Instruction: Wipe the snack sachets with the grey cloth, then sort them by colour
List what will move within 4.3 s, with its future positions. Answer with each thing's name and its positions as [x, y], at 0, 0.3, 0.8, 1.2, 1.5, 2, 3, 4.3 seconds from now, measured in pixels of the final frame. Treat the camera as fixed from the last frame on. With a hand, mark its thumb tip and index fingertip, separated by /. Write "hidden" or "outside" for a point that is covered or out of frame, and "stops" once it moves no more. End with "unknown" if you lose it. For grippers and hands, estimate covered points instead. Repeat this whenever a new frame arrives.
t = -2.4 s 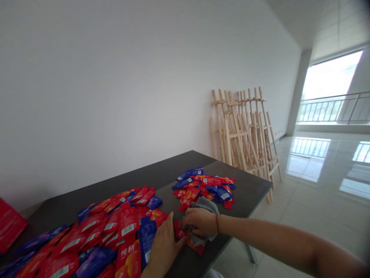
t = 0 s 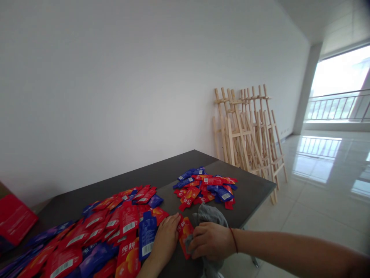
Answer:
grey cloth: [210, 230] [212, 217] [211, 219] [203, 216] [198, 220] [205, 208] [202, 212] [189, 205]
red snack sachet: [186, 236] [188, 236] [188, 238] [183, 239] [181, 244] [184, 236] hidden hidden
red snack sachet: [190, 196] [190, 196] [190, 196] [190, 196] [190, 196] [188, 202] [185, 215] [178, 220]
left hand: [172, 232]/[181, 217] [172, 233]/[181, 218] [173, 233]/[181, 217] [175, 227]/[183, 217] [176, 228]/[182, 217] [195, 258]/[195, 228] [177, 230]/[186, 217] [181, 233]/[167, 204]
right hand: [202, 259]/[191, 261] [196, 232]/[185, 230] [198, 240]/[187, 238] [186, 235]/[177, 233] [186, 247]/[177, 250] [195, 210]/[186, 199] [200, 210]/[190, 206] [178, 209]/[176, 206]

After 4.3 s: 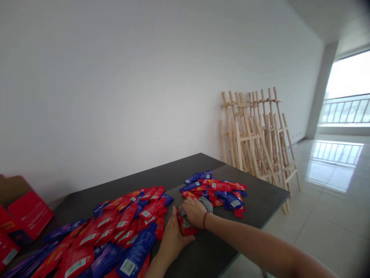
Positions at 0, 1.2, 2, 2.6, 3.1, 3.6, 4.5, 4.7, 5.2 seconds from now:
grey cloth: [197, 210] [203, 228] [205, 226] [200, 212] [206, 223] [196, 215] [209, 229] [205, 222] [205, 221]
left hand: [189, 239]/[175, 208] [188, 238]/[173, 208] [187, 237]/[175, 207] [190, 238]/[176, 207] [190, 237]/[179, 208] [192, 228]/[179, 205] [191, 239]/[185, 216] [190, 242]/[179, 212] [189, 242]/[177, 211]
right hand: [185, 213]/[183, 211] [189, 235]/[184, 233] [190, 237]/[186, 236] [187, 219]/[183, 213] [199, 227]/[190, 222] [189, 212]/[182, 208] [202, 232]/[189, 229] [193, 226]/[186, 222] [192, 239]/[186, 239]

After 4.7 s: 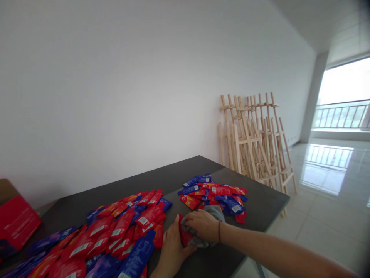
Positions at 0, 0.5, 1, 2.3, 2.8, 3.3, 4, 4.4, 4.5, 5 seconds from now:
grey cloth: [205, 228] [205, 227] [207, 217] [213, 232] [210, 231] [212, 236] [207, 225] [211, 222] [209, 216] [212, 227]
red snack sachet: [184, 232] [183, 228] [187, 233] [164, 221] stops
red snack sachet: [190, 202] [190, 202] [190, 202] [190, 200] [187, 211] [191, 227] [189, 229] [191, 230] stops
left hand: [190, 248]/[178, 217] [188, 249]/[176, 216] [188, 247]/[178, 215] [191, 210]/[192, 200] [188, 222]/[191, 223] [190, 238]/[184, 218] [187, 244]/[180, 217] [192, 243]/[182, 218] stops
right hand: [193, 232]/[186, 228] [192, 245]/[186, 245] [186, 229]/[184, 225] [201, 236]/[196, 228] [205, 228]/[196, 220] [205, 243]/[193, 238] [191, 239]/[189, 238] [197, 229]/[191, 226] [193, 224]/[190, 221] [200, 233]/[191, 229]

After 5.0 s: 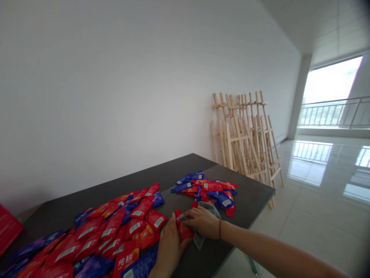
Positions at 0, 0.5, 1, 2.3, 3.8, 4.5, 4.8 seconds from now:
grey cloth: [203, 222] [201, 215] [202, 224] [202, 227] [208, 224] [203, 217] [213, 232]
right hand: [191, 229]/[183, 225] [190, 220]/[185, 217] [192, 216]/[185, 217] [191, 226]/[186, 222] [194, 228]/[189, 221] [186, 225]/[184, 222] [204, 237]/[193, 234]

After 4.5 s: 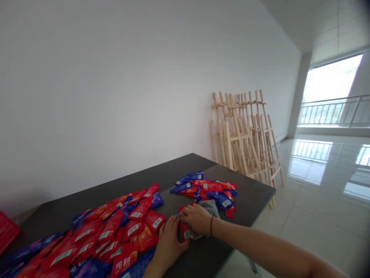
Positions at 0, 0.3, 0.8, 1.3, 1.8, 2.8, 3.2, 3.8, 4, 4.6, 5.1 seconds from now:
grey cloth: [202, 218] [213, 234] [208, 221] [207, 223] [208, 223] [204, 221] [206, 220] [207, 228] [208, 239] [205, 220] [209, 236]
red snack sachet: [184, 225] [186, 224] [179, 217] hidden hidden hidden hidden hidden hidden hidden hidden
blue snack sachet: [180, 188] [180, 188] [180, 188] [181, 186] [184, 195] [194, 241] [180, 224] [185, 232] [185, 229] [187, 231] [186, 227]
red snack sachet: hidden hidden hidden hidden [191, 195] [180, 201] stops
left hand: [185, 241]/[180, 219] [183, 240]/[178, 218] [189, 228]/[187, 214] [182, 196]/[184, 191] [182, 200]/[184, 196] [181, 231]/[193, 219] [167, 233]/[169, 230] [183, 248]/[181, 237] [183, 249]/[184, 239] [185, 251]/[190, 253] [183, 251]/[189, 258]
right hand: [185, 226]/[183, 223] [204, 239]/[192, 235] [201, 223]/[196, 217] [201, 225]/[195, 218] [202, 224]/[195, 217] [199, 216]/[191, 207] [202, 217]/[193, 208] [197, 228]/[188, 223] [196, 244]/[185, 239] [189, 229]/[185, 220] [195, 246]/[186, 243]

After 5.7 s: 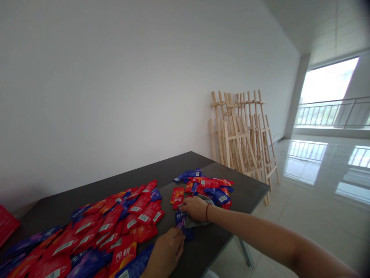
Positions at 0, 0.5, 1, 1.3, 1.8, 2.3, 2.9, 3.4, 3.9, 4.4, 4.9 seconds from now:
grey cloth: [197, 212] [202, 229] [202, 216] [208, 229] [208, 216] [206, 217] [195, 208] [208, 226] [199, 220] stops
blue snack sachet: [182, 222] [182, 221] [182, 224] [182, 222] [177, 212] [184, 218] [183, 221] [183, 217] [179, 217] [176, 213] [162, 219]
left hand: [179, 241]/[186, 244] [177, 242]/[184, 246] [178, 241]/[184, 245] [179, 241]/[184, 243] [185, 227]/[188, 208] [182, 231]/[185, 228] [184, 238]/[193, 237] [181, 235]/[187, 238] [183, 237]/[188, 239] [186, 237]/[187, 219] [156, 233]/[168, 226]
right hand: [185, 219]/[181, 212] [188, 241]/[183, 239] [189, 222]/[183, 217] [194, 241]/[186, 239] [195, 220]/[192, 216] [196, 220]/[187, 218] [181, 214]/[176, 212] [200, 237]/[190, 239] [190, 222]/[185, 223] [192, 221]/[188, 218] [193, 223]/[187, 220]

